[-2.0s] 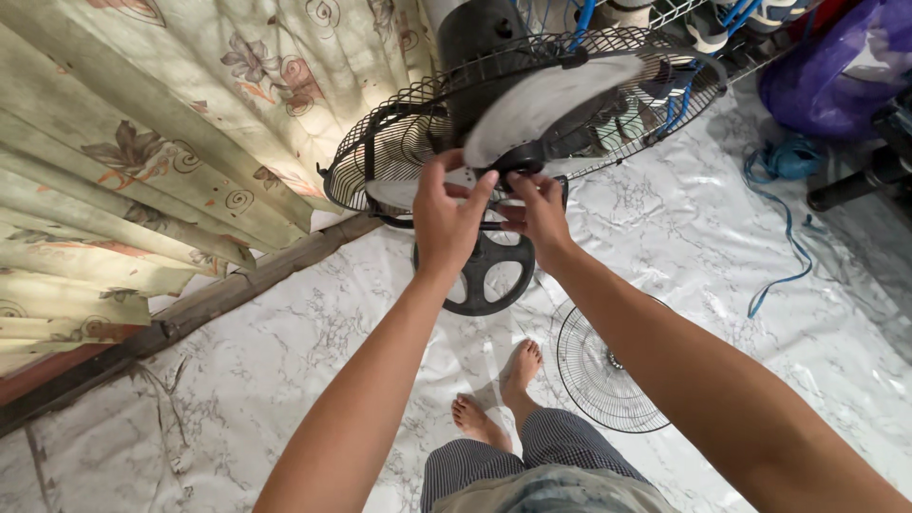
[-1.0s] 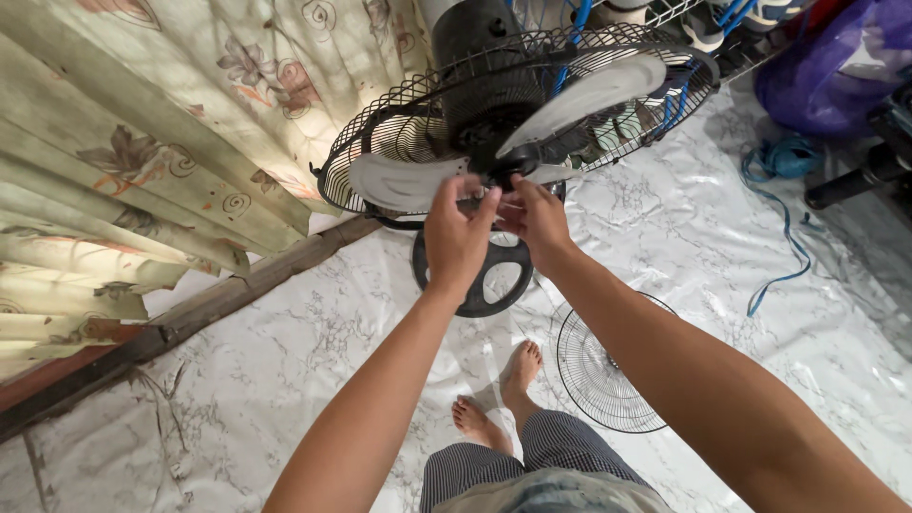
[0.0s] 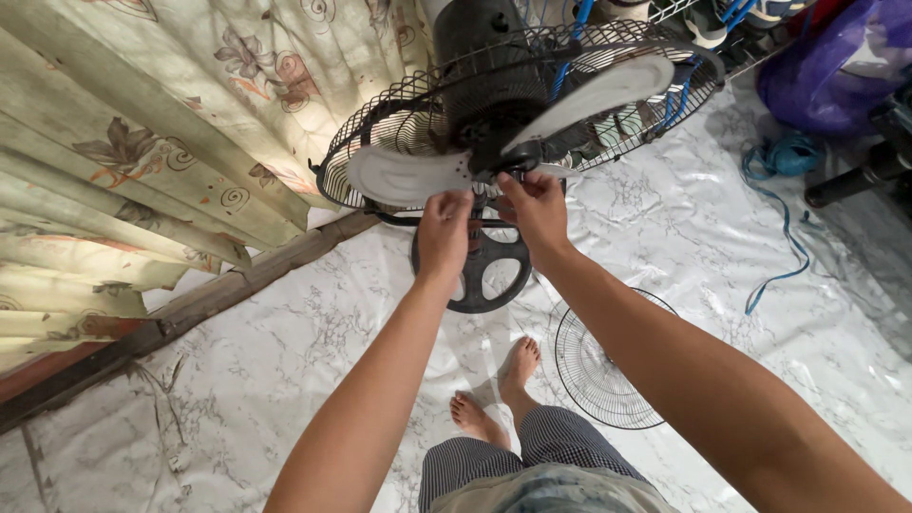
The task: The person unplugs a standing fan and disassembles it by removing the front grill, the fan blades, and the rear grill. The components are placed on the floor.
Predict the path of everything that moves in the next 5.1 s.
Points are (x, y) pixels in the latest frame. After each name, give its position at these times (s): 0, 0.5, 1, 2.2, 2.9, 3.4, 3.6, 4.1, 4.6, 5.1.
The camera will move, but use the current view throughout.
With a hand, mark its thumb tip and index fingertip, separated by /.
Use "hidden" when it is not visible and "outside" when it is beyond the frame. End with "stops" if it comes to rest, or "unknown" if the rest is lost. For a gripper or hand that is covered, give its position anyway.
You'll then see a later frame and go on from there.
left hand: (465, 195)/(461, 195) (459, 169)/(448, 173) (461, 200)/(462, 199) (441, 200)/(443, 209) (430, 181)/(433, 187) (471, 170)/(461, 169) (459, 170)/(448, 163) (430, 188)/(438, 201) (455, 177)/(445, 175) (476, 198)/(446, 187)
right hand: (507, 176)/(520, 180) (508, 181)/(528, 178) (521, 174)/(526, 175) (532, 168)/(503, 188) (526, 168)/(496, 185) (530, 171)/(499, 189) stops

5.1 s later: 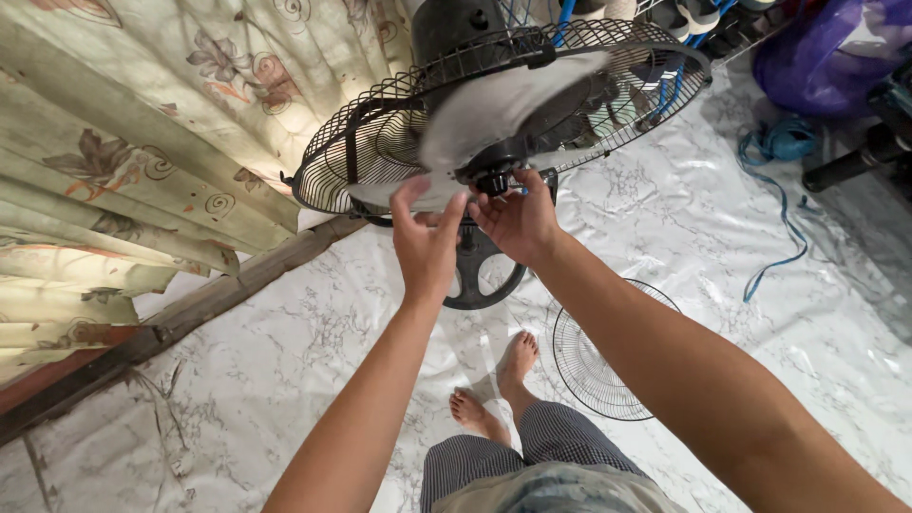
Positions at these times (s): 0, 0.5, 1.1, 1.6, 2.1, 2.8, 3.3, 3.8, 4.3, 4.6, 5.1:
left hand: (458, 198)/(428, 187) (431, 194)/(438, 198) (462, 146)/(439, 148) (428, 166)/(415, 156) (423, 170)/(415, 168) (416, 179)/(402, 176) stops
right hand: (515, 171)/(485, 183) (516, 173)/(490, 186) (519, 166)/(484, 182) (517, 169)/(473, 190) (508, 170)/(489, 186) (530, 170)/(500, 183) (523, 172)/(476, 190) (530, 176)/(486, 194) (526, 172)/(485, 189) (516, 170)/(513, 174) (503, 175)/(516, 171)

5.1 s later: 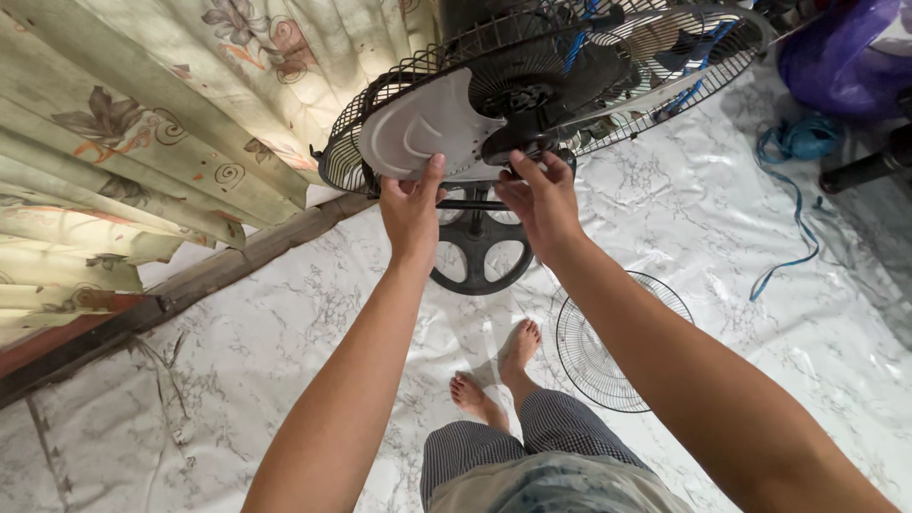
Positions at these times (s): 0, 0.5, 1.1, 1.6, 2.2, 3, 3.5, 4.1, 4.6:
three-blade fan propeller: (517, 138) (518, 138) (512, 134) (504, 133) (500, 137) (520, 137) (517, 140) (541, 204) (554, 244)
black blade cap nut: (522, 165) (529, 178) (571, 169) (546, 159) (520, 149) (553, 151) (550, 148) (580, 217) (701, 342)
left hand: (437, 157)/(419, 153) (435, 158)/(418, 150) (435, 154)/(423, 151) (430, 149)/(422, 145) (434, 141)/(426, 146) (531, 168)/(484, 130) (526, 163)/(496, 141) (527, 227)/(508, 201) (532, 270)/(540, 247)
right hand: (521, 156)/(534, 153) (555, 167)/(512, 177) (536, 178)/(560, 134) (511, 158)/(511, 93) (513, 164)/(516, 101) (536, 166)/(536, 98) (534, 160)/(540, 105) (552, 219)/(554, 179) (717, 295)/(659, 306)

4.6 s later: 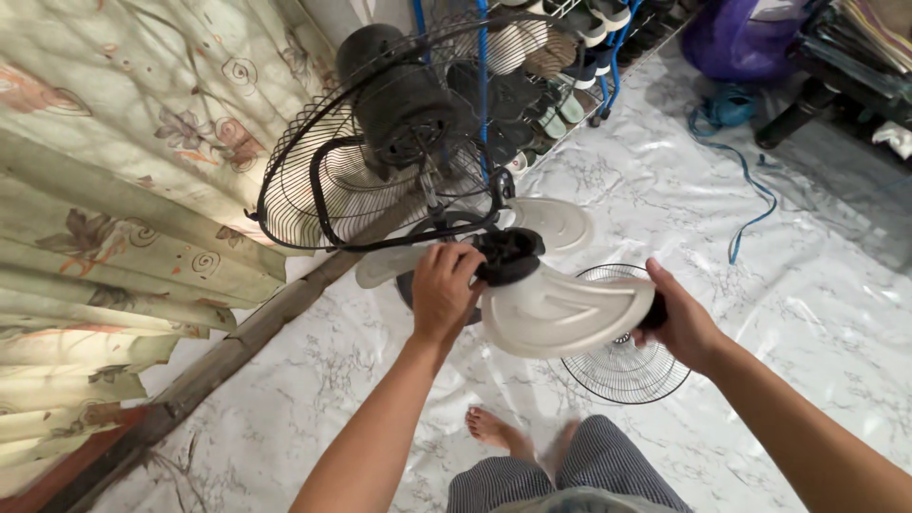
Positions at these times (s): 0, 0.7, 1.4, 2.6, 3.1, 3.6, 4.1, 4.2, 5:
three-blade fan propeller: (509, 259) (707, 359) (710, 424) (700, 414) (696, 441) stops
black blade cap nut: (653, 311) (759, 475) (694, 480) (686, 463) (707, 501) (658, 479) stops
left hand: (482, 283)/(481, 260) (619, 385)/(625, 352) (604, 422)/(611, 408) (595, 426)/(598, 417) (587, 427)/(594, 417) (593, 426)/(601, 415) (526, 448)/(533, 427) (518, 444)/(523, 423) (333, 338)/(300, 312)
right hand: (650, 264)/(608, 288) (743, 431)/(729, 431) (697, 457)/(693, 467) (687, 474)/(690, 468) outside/(723, 512) (652, 478)/(680, 475) outside/(656, 491) (644, 493)/(647, 469) (529, 325)/(526, 309)

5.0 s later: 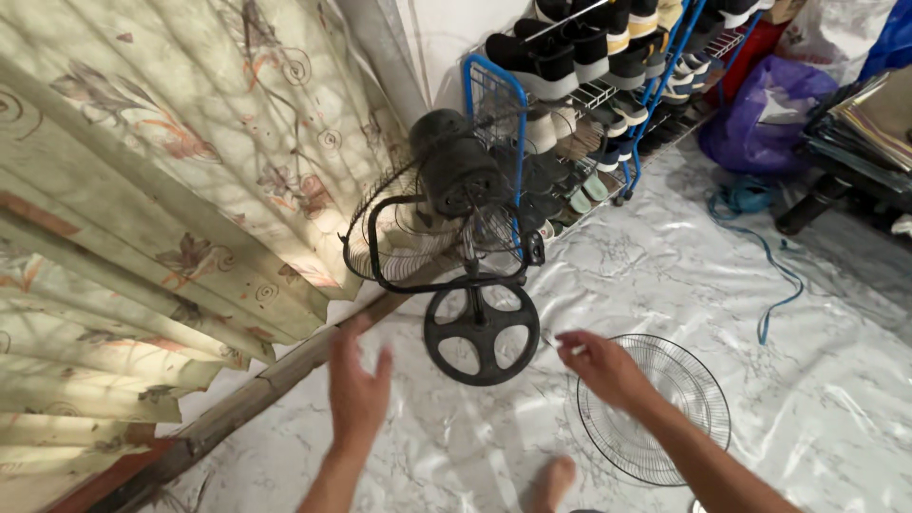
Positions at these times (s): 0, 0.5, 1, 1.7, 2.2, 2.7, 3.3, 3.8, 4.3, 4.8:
black wire rear grill: (473, 197) (490, 193) (489, 190) (485, 191) (483, 194) (479, 194) (478, 199) (453, 209) stops
left hand: (389, 347)/(364, 322) (417, 182)/(408, 162) (413, 173)/(411, 163) (411, 172)/(413, 159) (402, 170)/(402, 158) (407, 143)/(407, 139) (406, 155)/(402, 153) (412, 196)/(384, 161) (538, 395)/(546, 374) (627, 472)/(637, 452)
right hand: (563, 352)/(559, 340) (491, 235)/(492, 237) (491, 236)/(490, 241) (494, 231)/(495, 244) (492, 231)/(495, 248) (493, 226)/(495, 244) (494, 230)/(495, 247) (599, 295)/(593, 293) outside outside

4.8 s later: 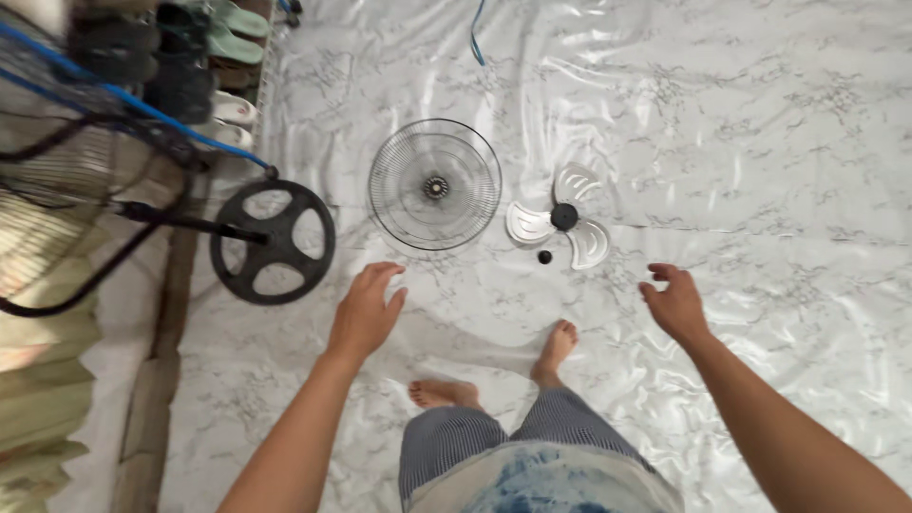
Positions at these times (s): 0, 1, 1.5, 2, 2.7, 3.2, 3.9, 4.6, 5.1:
three-blade fan propeller: (564, 217) (564, 217) (564, 210) (554, 217) (459, 268) (300, 345) (191, 311) (192, 269) (187, 266)
black wire rear grill: (50, 185) (50, 185) (50, 185) (50, 185) (50, 185) (50, 185) (50, 185) (50, 185) (94, 228)
left hand: (403, 293)/(400, 270) (505, 295)/(501, 289) (492, 287)/(488, 282) (502, 282)/(494, 278) (405, 413)/(375, 387) outside/(232, 497) outside (78, 313)/(89, 299) (111, 257)/(129, 250)
right hand: (644, 286)/(653, 268) (583, 247)/(591, 225) (563, 226)/(556, 197) (554, 231)/(548, 196) (507, 273)/(467, 271) (338, 347)/(302, 340) (195, 294)/(188, 325) (194, 259)/(193, 274) (184, 261)/(188, 268)

